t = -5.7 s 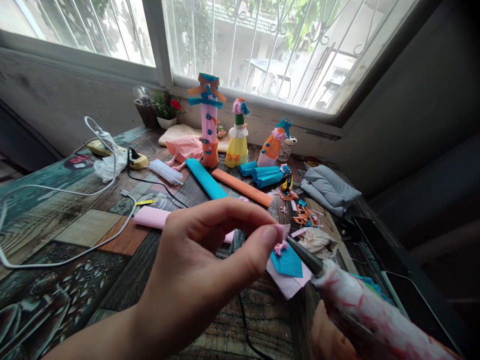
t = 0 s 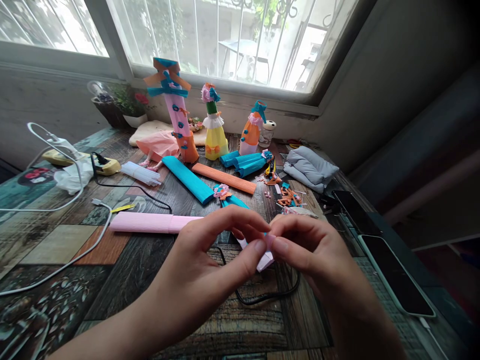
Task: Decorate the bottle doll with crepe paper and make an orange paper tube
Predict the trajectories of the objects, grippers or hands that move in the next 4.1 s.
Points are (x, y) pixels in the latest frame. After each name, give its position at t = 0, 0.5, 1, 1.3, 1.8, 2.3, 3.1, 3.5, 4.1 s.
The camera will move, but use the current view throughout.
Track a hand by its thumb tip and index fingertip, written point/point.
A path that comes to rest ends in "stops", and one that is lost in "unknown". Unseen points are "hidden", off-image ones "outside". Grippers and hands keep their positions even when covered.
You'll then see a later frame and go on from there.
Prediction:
small pink crepe paper piece: (268, 241) (266, 237) (269, 239) (270, 240) (271, 239) (274, 245) (267, 238) (251, 221) (239, 213)
left hand: (265, 245)/(270, 242) (258, 236)/(264, 233) (263, 243)/(268, 236) (263, 244)/(269, 239) (261, 244)/(270, 238) (262, 248)/(274, 250) (262, 240)/(266, 239) (250, 224)/(253, 226) (234, 214)/(240, 214)
right hand: (267, 245)/(272, 252) (270, 246)/(269, 247) (266, 242)/(274, 251) (267, 246)/(276, 257) (268, 248)/(275, 254) (274, 258)/(277, 255) (272, 250)/(270, 246) (290, 234)/(279, 234) (291, 234)/(289, 236)

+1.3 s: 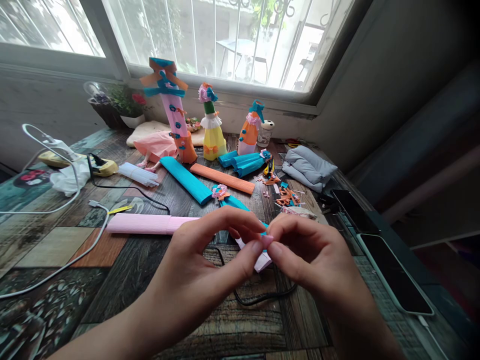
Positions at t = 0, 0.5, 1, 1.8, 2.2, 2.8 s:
small pink crepe paper piece: (266, 241) (267, 240) (270, 246) (263, 239) (247, 222) (235, 214)
left hand: (259, 245)/(265, 240) (258, 245)/(266, 239) (258, 249)/(270, 251) (258, 241)/(262, 240) (246, 224)/(249, 227) (230, 215)/(236, 215)
right hand: (264, 247)/(273, 258) (264, 249)/(272, 255) (270, 259)/(272, 256) (269, 251)/(266, 247) (286, 235)/(275, 235) (287, 235)/(285, 237)

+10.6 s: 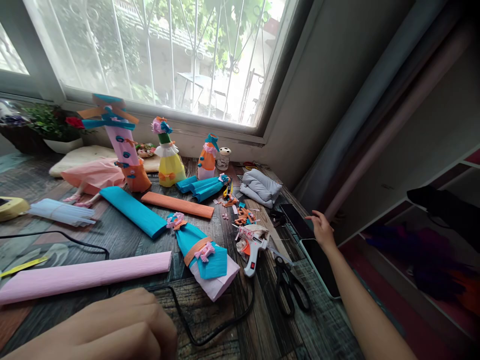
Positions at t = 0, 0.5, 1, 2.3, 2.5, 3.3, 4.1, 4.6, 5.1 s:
small pink crepe paper piece: hidden (205, 352) hidden hidden hidden (201, 332) stops
right hand: (309, 215)/(310, 213) (276, 230)/(272, 233) (221, 276)/(220, 271) (212, 315)/(219, 300) (213, 305)/(224, 294) (250, 250)/(257, 243) (304, 219)/(305, 214) (286, 240)/(283, 233) (240, 256)/(237, 252)

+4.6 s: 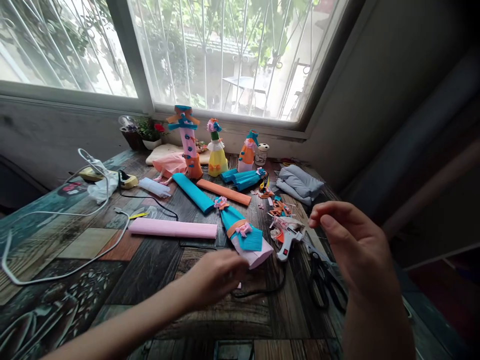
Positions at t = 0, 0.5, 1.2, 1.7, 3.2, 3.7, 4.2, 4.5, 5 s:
small pink crepe paper piece: (239, 285) (238, 287) (205, 221) (199, 181) (204, 196) stops
bottle doll in blue crepe dress with orange belt: (241, 232) (241, 232) (240, 234) (239, 246) (237, 253) (237, 253) (238, 254) stops
left hand: (242, 268)/(249, 267) (235, 286)/(235, 289) (203, 225)/(206, 225) (200, 185)/(201, 179) (207, 197)/(206, 201) (207, 198)/(206, 199) (207, 197)/(207, 196) (207, 199)/(207, 197) (206, 199)/(206, 201)
right hand: (321, 215)/(318, 209) (274, 232)/(271, 230) (230, 212)/(232, 213) (242, 231)/(239, 225) (239, 240)/(236, 234) (239, 240)/(238, 239) (240, 238)/(240, 237) stops

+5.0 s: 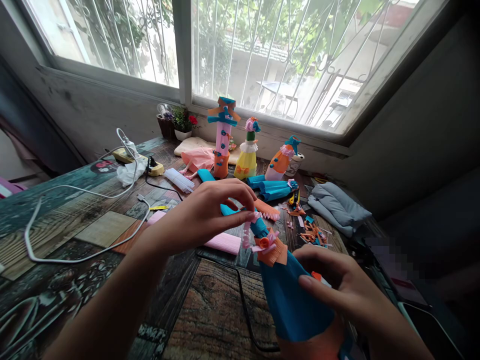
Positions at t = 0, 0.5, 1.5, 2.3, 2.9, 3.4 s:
small pink crepe paper piece: (257, 213) (253, 195) (261, 199) (262, 200) (261, 202) (258, 204)
bottle doll in blue crepe dress with orange belt: (295, 302) (294, 298) (290, 283) (290, 283) (287, 286) (287, 295)
left hand: (258, 216)/(257, 217) (254, 196)/(250, 197) (263, 199)/(261, 197) (265, 201)/(261, 200) (262, 202)/(258, 200) (259, 204)/(260, 205)
right hand: (296, 277)/(288, 274) (298, 272)/(289, 267) (294, 265)/(289, 257) (294, 265)/(290, 256) (291, 269)/(286, 260) (290, 272)/(286, 264)

